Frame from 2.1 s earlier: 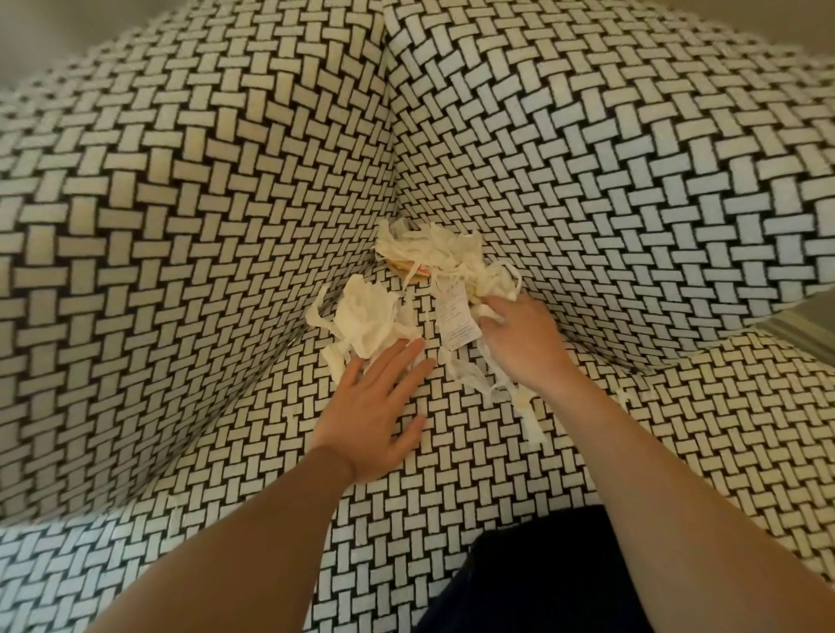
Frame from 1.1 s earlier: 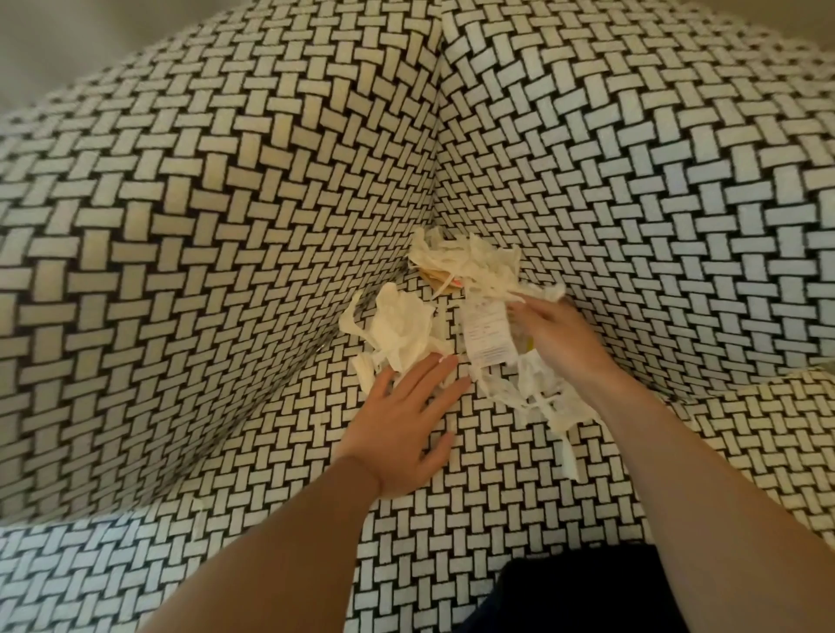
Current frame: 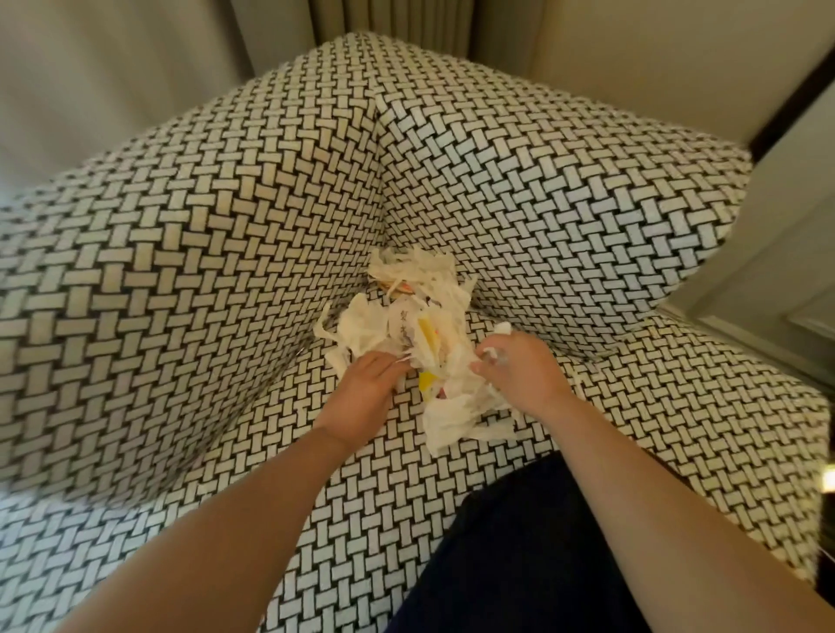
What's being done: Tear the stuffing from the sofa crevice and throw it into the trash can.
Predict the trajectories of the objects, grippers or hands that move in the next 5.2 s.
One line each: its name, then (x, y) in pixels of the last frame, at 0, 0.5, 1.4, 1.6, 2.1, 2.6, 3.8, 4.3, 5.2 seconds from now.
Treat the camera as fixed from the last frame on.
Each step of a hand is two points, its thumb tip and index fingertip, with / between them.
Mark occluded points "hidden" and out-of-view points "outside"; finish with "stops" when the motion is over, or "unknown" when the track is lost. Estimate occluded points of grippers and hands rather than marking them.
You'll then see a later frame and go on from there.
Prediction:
long shredded white tissue: (453, 342) (465, 346) (542, 349) (560, 350) (782, 372) outside outside outside hidden
yellow and pink wrapper with tissue: (432, 362) (434, 362) (516, 388) (536, 394) stops
large torn white tissue: (457, 418) (479, 445) stops
left hand: (381, 392)/(406, 367) (388, 376)/(423, 349) (509, 300)/(522, 252) (521, 291)/(539, 252) (735, 301)/(764, 266) outside outside outside outside
right hand: (469, 360)/(472, 346) (500, 341)/(500, 344) (581, 341)/(568, 350) (619, 331)/(605, 341) outside/(817, 353) outside outside outside outside

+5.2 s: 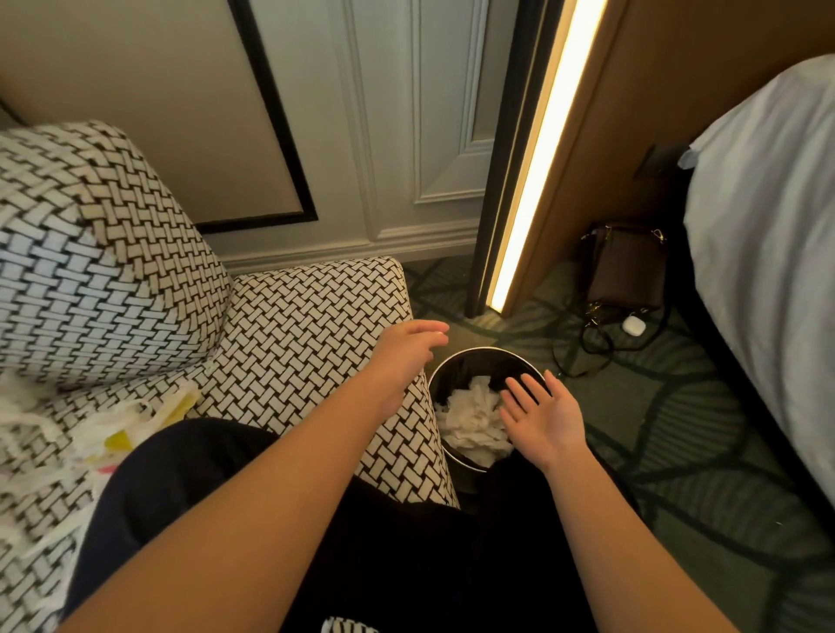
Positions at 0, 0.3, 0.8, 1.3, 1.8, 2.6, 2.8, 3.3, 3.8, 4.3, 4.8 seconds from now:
yellow and pink wrapper with tissue: (128, 433) (128, 433) (128, 433) (128, 433) (92, 444) (76, 396) (93, 383) (276, 328) (481, 356) (530, 374) (520, 377)
large torn white tissue: (80, 545) (80, 545) (80, 545) (80, 545) (86, 538) (34, 508) (21, 479) (168, 331) (402, 296) (469, 351) (473, 419)
left hand: (445, 337)/(451, 326) (378, 316)/(387, 301) (40, 342)/(71, 322) outside (97, 537)/(89, 478) (14, 504)/(29, 481) (11, 467)/(25, 445) (169, 325)/(180, 302) (392, 295)/(396, 279) (469, 334)/(468, 328) (448, 344)/(452, 336)
right hand: (540, 373)/(519, 375) (503, 368)/(493, 361) (148, 332)/(134, 330) (108, 458)/(79, 416) (83, 459)/(105, 468) (49, 378)/(69, 386) (80, 362)/(84, 371) (288, 310)/(274, 308) (498, 348)/(487, 342) (541, 372)/(527, 364) (529, 373)/(522, 370)

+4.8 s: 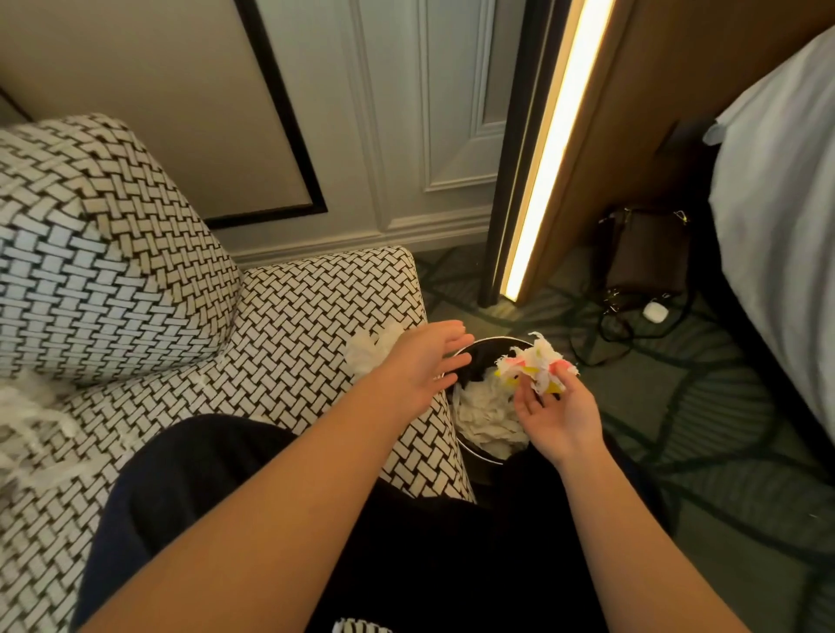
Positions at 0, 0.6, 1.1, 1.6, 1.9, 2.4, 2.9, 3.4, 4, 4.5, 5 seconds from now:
small crumpled white tissue: (370, 348) (370, 348) (370, 348) (343, 361) (332, 356) (349, 373) (373, 359) (538, 332) (532, 334) hidden hidden
short white tissue strip: hidden hidden hidden (135, 472) (135, 472) (178, 451) (196, 350) (430, 307) hidden hidden hidden
left hand: (461, 334)/(465, 326) (420, 329)/(429, 318) (307, 311)/(322, 301) (106, 351)/(126, 341) (90, 441)/(93, 420) (175, 494)/(208, 452) (196, 376)/(204, 359) (430, 334)/(419, 313) (431, 332)/(436, 321) (390, 315)/(405, 303) (108, 338)/(132, 320)
right hand: (546, 362)/(539, 359) (528, 374)/(527, 360) (431, 371)/(426, 353) (330, 397)/(340, 355) (325, 375)/(340, 346) (338, 399)/(357, 375) (381, 374)/(367, 362) (538, 346)/(522, 330) (530, 352)/(525, 332) (509, 318)/(513, 320) (207, 311)/(211, 311)

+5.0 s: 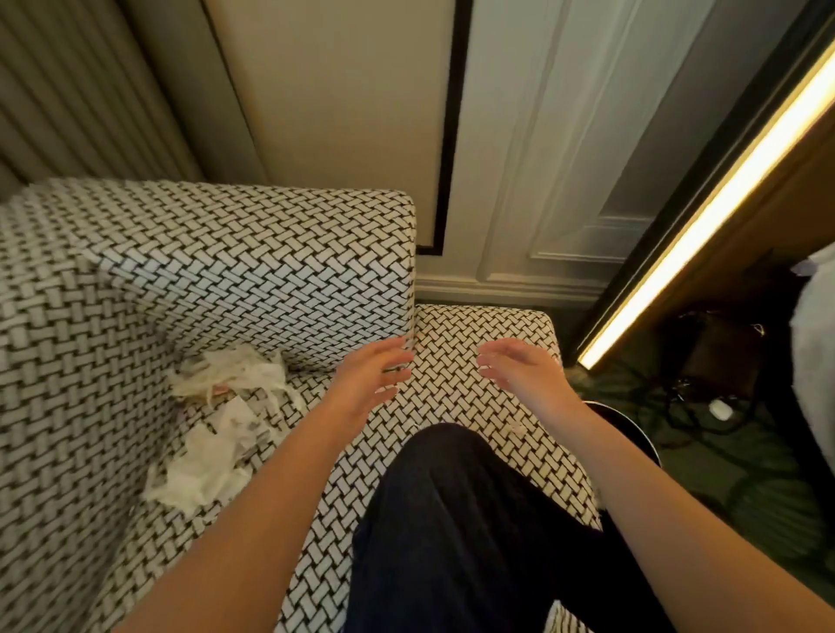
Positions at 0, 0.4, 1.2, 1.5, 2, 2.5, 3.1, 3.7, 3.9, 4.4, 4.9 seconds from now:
folded white tissue piece: (205, 467) (205, 467) (205, 467) (306, 435) (365, 425) (372, 409) (564, 378) (663, 439) (656, 435) hidden hidden
twisted white tissue scrap: (167, 491) (167, 491) (167, 491) (205, 469) (219, 480) (256, 491) (484, 353) (637, 384) (628, 427) hidden hidden
left hand: (402, 354)/(409, 342) (228, 463)/(234, 452) (160, 548)/(164, 529) (215, 494)/(160, 465) (210, 492)/(207, 471) (250, 507)/(239, 485) (494, 366)/(473, 346) (636, 419)/(614, 387) (626, 429)/(613, 393) (593, 411)/(594, 395) (458, 348)/(459, 336)
right hand: (479, 352)/(472, 350) (298, 421)/(288, 392) (239, 478)/(235, 465) (292, 440)/(278, 439) (351, 428)/(332, 397) (375, 394)/(361, 392) (594, 375)/(589, 370) (688, 442)/(679, 442) (681, 436)/(672, 437) (662, 412)/(654, 416) (537, 348)/(528, 359)

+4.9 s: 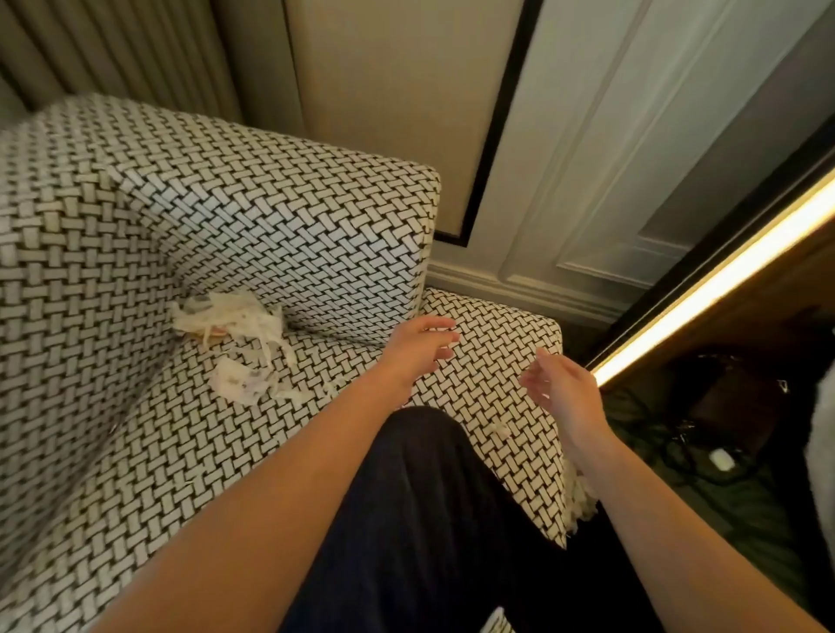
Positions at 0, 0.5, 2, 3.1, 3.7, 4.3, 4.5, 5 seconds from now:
white paper receipt: (241, 381) (241, 381) (225, 385) (260, 349) (200, 377) (350, 332) (476, 338) (614, 426)
tiny white tissue scrap: (292, 394) (292, 394) (297, 394) (326, 363) (315, 375) (451, 346) (552, 366) (661, 474)
left hand: (456, 336)/(460, 323) (246, 357)/(250, 348) (244, 388)/(241, 381) (255, 344)/(261, 344) (200, 357)/(218, 350) (359, 324)/(363, 301) (482, 336)/(491, 313) (619, 420)/(634, 406)
right hand: (537, 352)/(525, 361) (321, 346)/(313, 354) (289, 396)/(292, 386) (315, 369)/(325, 350) (303, 383)/(307, 361) (450, 353)/(443, 340) (554, 373)/(550, 361) (662, 466)/(656, 458)

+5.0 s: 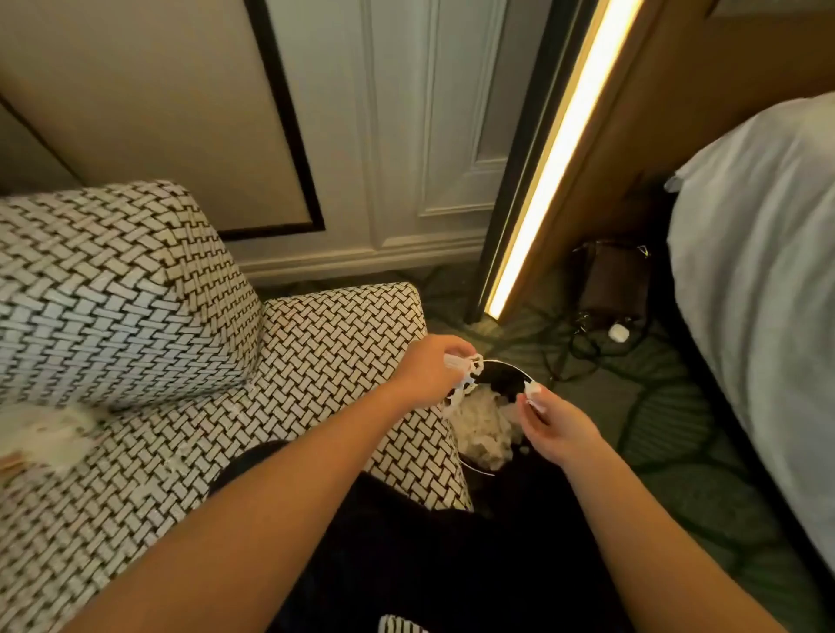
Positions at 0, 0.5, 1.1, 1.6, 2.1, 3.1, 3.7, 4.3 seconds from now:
white paper receipt: (462, 378) (481, 383) hidden hidden hidden hidden hidden hidden
tiny white tissue scrap: (534, 394) (515, 400) hidden hidden hidden hidden hidden hidden
tissue wad with orange wrapper: (46, 437) (46, 437) (46, 437) (46, 437) (46, 437) (28, 437) (70, 416) (70, 466)
left hand: (464, 371)/(477, 350) (480, 360)/(464, 319) (448, 355)/(432, 331) (143, 425)/(151, 407) outside outside outside (0, 572)/outside
right hand: (526, 390)/(522, 383) (538, 396)/(528, 398) (527, 372)/(508, 372) (312, 352)/(300, 351) (88, 419)/(82, 427) outside outside/(26, 423) outside/(14, 483)

